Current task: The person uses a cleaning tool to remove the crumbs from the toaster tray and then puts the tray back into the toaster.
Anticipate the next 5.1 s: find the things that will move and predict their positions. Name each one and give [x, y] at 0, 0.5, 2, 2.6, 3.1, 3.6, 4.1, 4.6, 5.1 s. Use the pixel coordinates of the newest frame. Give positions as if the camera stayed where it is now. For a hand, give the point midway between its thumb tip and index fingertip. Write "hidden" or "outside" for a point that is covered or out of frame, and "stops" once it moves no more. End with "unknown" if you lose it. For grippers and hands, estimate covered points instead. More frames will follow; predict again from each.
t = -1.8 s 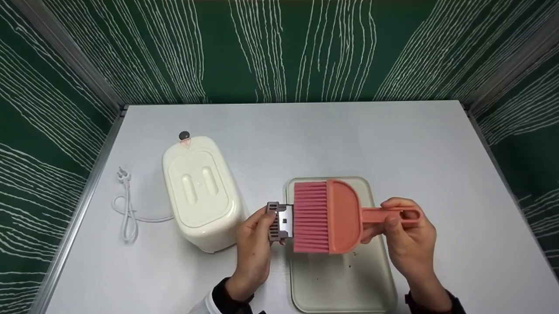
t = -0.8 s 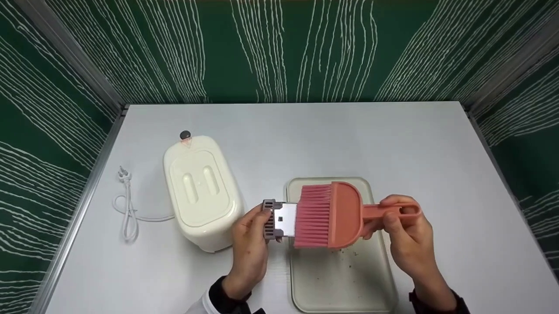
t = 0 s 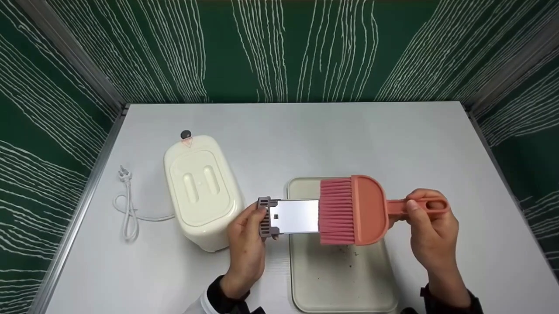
pink hand brush: [371, 210] [390, 207] [391, 208] [339, 219] [341, 219] [353, 217] [368, 214] [381, 210] [386, 212]
metal toaster crumb tray: [299, 216] [300, 216] [299, 215] [282, 224] [284, 223] [292, 220] [299, 220] stops
left hand: [279, 204] [277, 205] [277, 204] [289, 209] [286, 208] [281, 206] [279, 206] [275, 205] [273, 204]
right hand: [418, 198] [440, 194] [445, 198] [387, 211] [387, 210] [400, 206] [416, 201] [430, 196] [433, 196]

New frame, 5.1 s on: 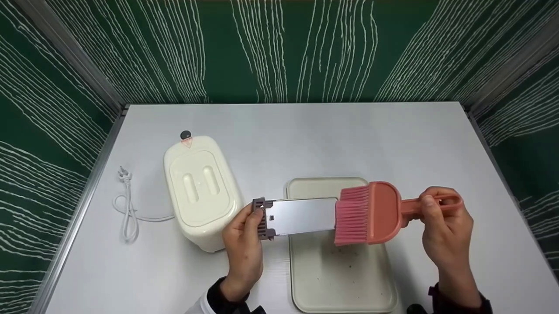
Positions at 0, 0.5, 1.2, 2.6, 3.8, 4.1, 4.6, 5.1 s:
pink hand brush: [386, 212] [386, 220] [392, 213] [340, 217] [377, 206] [383, 206] [380, 213] [377, 220]
metal toaster crumb tray: [296, 216] [295, 214] [297, 215] [284, 224] [297, 216] [296, 216] stops
left hand: [272, 204] [270, 202] [274, 203] [290, 210] [276, 204] [275, 205] stops
right hand: [433, 196] [430, 198] [446, 198] [386, 208] [423, 195] [429, 193] [424, 196] [418, 200]

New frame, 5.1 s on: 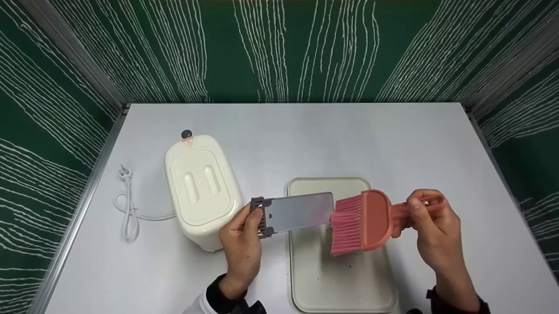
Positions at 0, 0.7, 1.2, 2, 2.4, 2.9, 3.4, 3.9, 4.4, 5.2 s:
pink hand brush: [378, 220] [380, 225] [381, 220] [411, 198] [419, 195] [440, 208] [439, 215] [435, 221] stops
metal toaster crumb tray: [293, 213] [293, 211] [295, 212] [303, 223] [301, 225] [301, 228] [298, 229] [300, 230] [302, 231] [309, 221]
left hand: [273, 204] [269, 203] [271, 205] [279, 214] [277, 215] [277, 219] [276, 219] [278, 220] [279, 222] [291, 237]
right hand: [419, 200] [418, 207] [417, 208] [446, 213] [452, 220] [456, 225] [457, 234] [451, 242] [448, 247] [431, 236]

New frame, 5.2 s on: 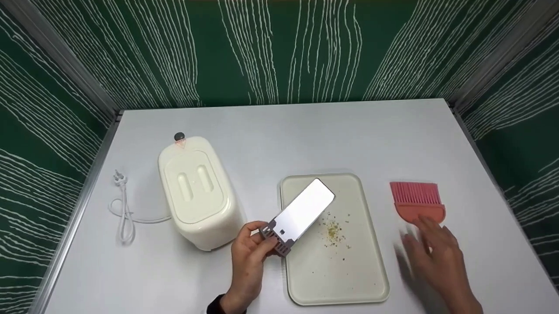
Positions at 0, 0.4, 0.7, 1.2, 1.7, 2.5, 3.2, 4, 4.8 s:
metal toaster crumb tray: [300, 215] [301, 212] [302, 212] [305, 210] [307, 215] [286, 238] [264, 267] [247, 280] [239, 280]
left hand: [284, 231] [291, 238] [298, 242] [309, 247] [299, 245] [210, 208] stops
right hand: [419, 225] [371, 227] [344, 235] [328, 239] [324, 241] [309, 263] [290, 291] [275, 300] [267, 296]

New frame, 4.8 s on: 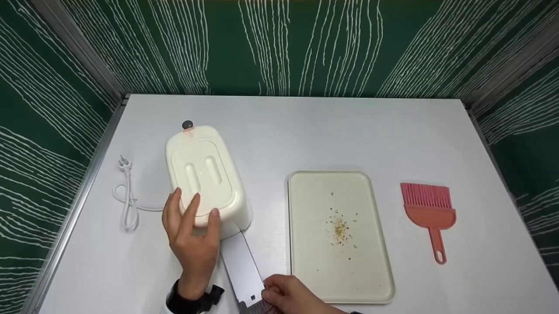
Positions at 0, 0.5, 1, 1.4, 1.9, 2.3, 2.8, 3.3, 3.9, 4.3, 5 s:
metal toaster crumb tray: [244, 274] [240, 271] [238, 262] [236, 258] [235, 253] [235, 249] [235, 248] [234, 246] [232, 244] stops
right hand: [271, 291] [267, 288] [264, 281] [263, 274] [259, 266] [261, 258] [260, 253] [255, 252] [256, 247] [254, 244] [253, 241]

